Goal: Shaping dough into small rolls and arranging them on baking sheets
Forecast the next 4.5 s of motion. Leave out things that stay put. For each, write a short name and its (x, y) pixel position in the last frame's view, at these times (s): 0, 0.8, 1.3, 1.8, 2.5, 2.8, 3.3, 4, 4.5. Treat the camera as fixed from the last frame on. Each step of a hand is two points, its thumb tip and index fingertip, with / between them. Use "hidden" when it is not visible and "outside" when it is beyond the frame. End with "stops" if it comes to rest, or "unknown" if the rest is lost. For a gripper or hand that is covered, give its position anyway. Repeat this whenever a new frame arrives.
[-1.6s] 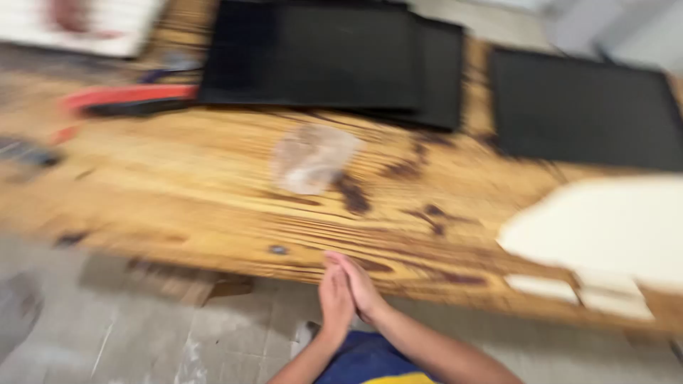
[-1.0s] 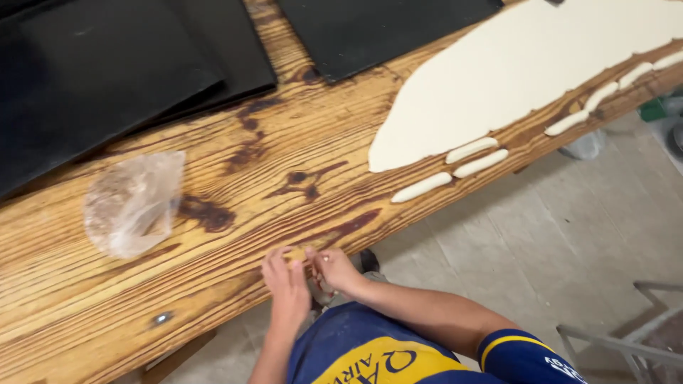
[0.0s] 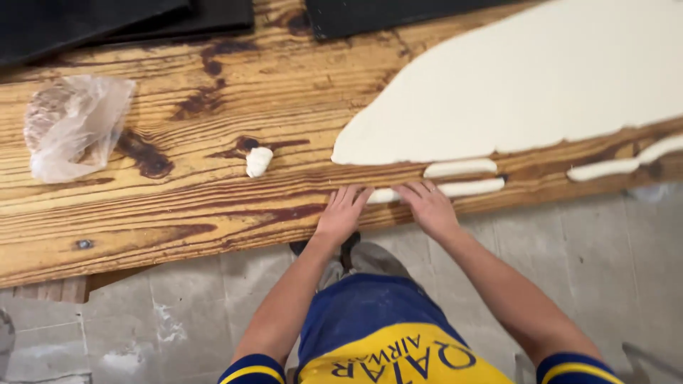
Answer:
dough roll: (379, 196) (355, 203) (357, 202) (352, 105) (351, 32) (350, 15) stops
dough roll: (470, 188) (470, 188) (470, 188) (470, 188) (470, 188) (470, 188) (463, 186) (458, 190) (453, 199)
left hand: (366, 209)/(371, 191) (345, 213)/(346, 190) (346, 218)/(338, 192) (336, 119)/(338, 98) (331, 42)/(332, 31) (323, 28)/(321, 2) (437, 188)/(434, 162) (460, 204)/(455, 175) (446, 208)/(442, 191)
right hand: (403, 200)/(396, 188) (365, 214)/(364, 187) (370, 218)/(375, 188) (375, 105)/(370, 86) (372, 21)/(369, 10) (397, 9)/outside (489, 183)/(492, 160) (465, 202)/(463, 175) (464, 204)/(460, 188)

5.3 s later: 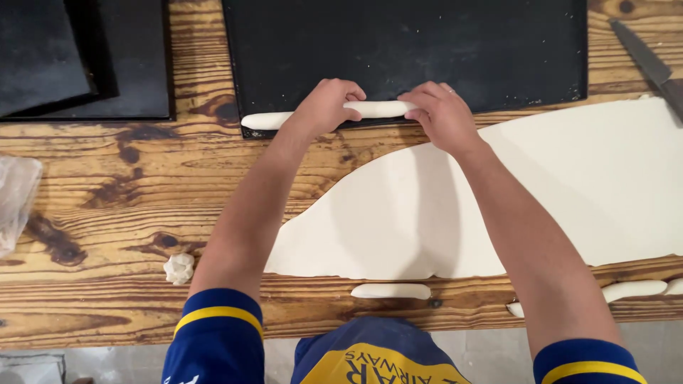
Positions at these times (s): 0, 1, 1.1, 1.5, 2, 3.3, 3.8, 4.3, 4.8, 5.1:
dough roll: (391, 290) (391, 290) (394, 290) (402, 289) (400, 321) (472, 104) stops
left hand: (360, 120)/(363, 102) (378, 299)/(380, 280) (372, 298)/(383, 282) (396, 287)/(385, 261) (386, 331)/(372, 311) (444, 117)/(444, 98) (426, 120)/(426, 100) (316, 268)/(311, 256) (272, 265)/(272, 254) (230, 326)/(234, 309)
right hand: (405, 113)/(403, 101) (404, 301)/(400, 283) (414, 296)/(403, 286) (400, 295)/(400, 266) (426, 327)/(421, 307) (506, 110)/(508, 93) (561, 101)/(562, 87) (557, 221)/(555, 207) (347, 169)/(345, 130) (307, 127)/(311, 111)

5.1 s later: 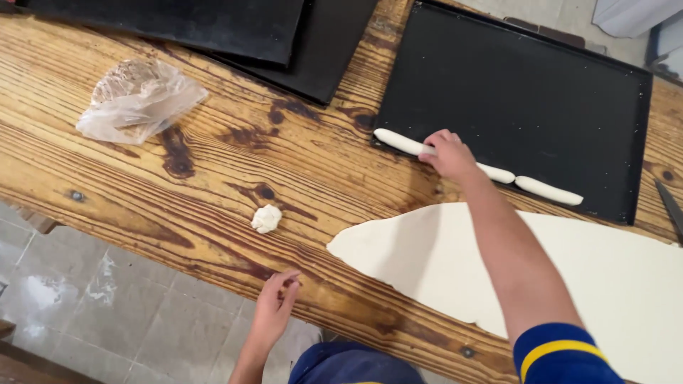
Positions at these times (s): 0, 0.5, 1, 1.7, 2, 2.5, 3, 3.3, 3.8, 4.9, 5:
dough roll: (406, 143) (394, 200) (343, 298) (348, 301) (338, 297) (339, 289) (345, 294) (342, 293) (346, 276) (334, 294) (334, 288)
left hand: (295, 284)/(301, 273) (345, 259)/(332, 213) (321, 302)/(320, 286) (318, 298)/(320, 285) (317, 293)/(315, 286) (309, 284)/(309, 282) (308, 293)/(313, 288) (316, 312)/(318, 285) (310, 297)/(310, 282) (303, 296)/(304, 285) (302, 296)/(302, 278)
right hand: (420, 155)/(426, 146) (402, 208)/(402, 185) (362, 306)/(368, 285) (339, 262)/(323, 252) (310, 274)/(305, 257) (306, 253)/(299, 239) (312, 280)/(308, 257) (310, 282)/(306, 261) (295, 274)/(297, 247) (305, 273)/(309, 248) (300, 265)/(304, 241)

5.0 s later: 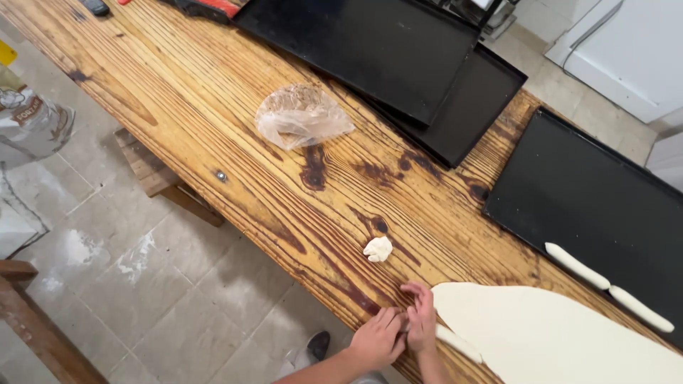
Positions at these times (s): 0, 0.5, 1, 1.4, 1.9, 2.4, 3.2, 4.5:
dough roll: (449, 337) (445, 356) (456, 352) (452, 345) (454, 349) (459, 348) (428, 364) (445, 360)
left hand: (405, 336)/(406, 318) (410, 346)/(411, 331) (400, 343)/(407, 327) (388, 342)/(398, 326) (389, 345)/(398, 328) (441, 362)/(457, 337) outside/(444, 368) (445, 362)/(451, 327)
right hand: (411, 305)/(412, 282) (406, 338)/(412, 311) (427, 332)/(418, 307) (418, 328)/(409, 303) (418, 348)/(412, 319) (458, 361)/(461, 337) outside/(443, 365) (440, 364)/(469, 345)

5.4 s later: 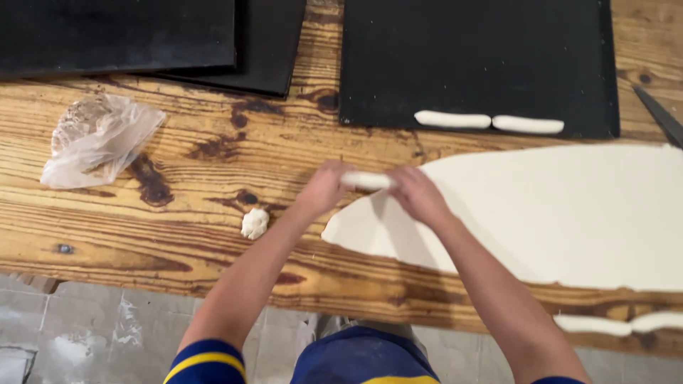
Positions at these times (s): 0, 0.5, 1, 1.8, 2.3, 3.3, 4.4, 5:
dough roll: (368, 180) (372, 113) (367, 107) stops
dough roll: (452, 119) (452, 119) (445, 120) (448, 124) (443, 120) (360, 281) (344, 292) (337, 277)
left hand: (349, 185)/(356, 172) (346, 129)/(349, 119) (420, 127)/(421, 114) (416, 134)/(418, 116) (417, 127)/(417, 119) (334, 285)/(339, 267) (368, 294)/(373, 285) (359, 284)/(361, 274)
right hand: (388, 191)/(385, 172) (388, 125)/(386, 113) (474, 128)/(471, 116) (486, 125)/(482, 112) (472, 128)/(469, 116) unknown

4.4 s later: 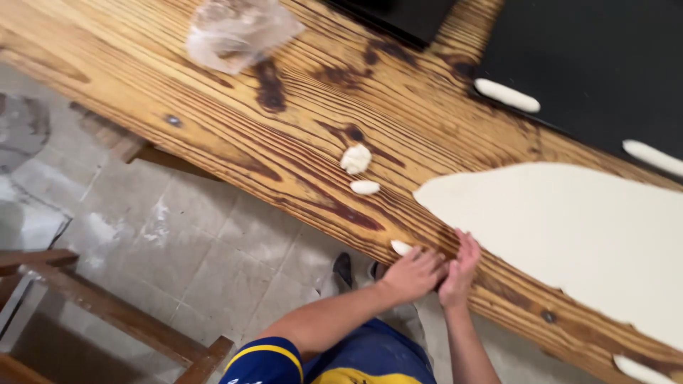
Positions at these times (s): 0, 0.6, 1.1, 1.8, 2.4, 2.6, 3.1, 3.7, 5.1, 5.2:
dough roll: (423, 261) (417, 246) (416, 255) (417, 240) (418, 248) (420, 248) (425, 243) (427, 246) (539, 185) (574, 154)
left hand: (442, 273)/(449, 266) (434, 261)/(438, 252) (434, 270)/(435, 264) (440, 282)/(447, 251) (442, 284)/(450, 254) (440, 281)/(449, 251) (443, 278)/(455, 253) (442, 273)/(447, 244) (505, 182)/(510, 170) (534, 154)/(540, 143)
right hand: (458, 261)/(471, 234) (445, 242)/(448, 220) (452, 249)/(457, 231) (462, 233)/(459, 213) (456, 259)/(463, 239) (450, 257)/(469, 241) (464, 257)/(466, 239) (464, 256)/(466, 236) (555, 201)/(560, 181) (587, 174)/(594, 154)

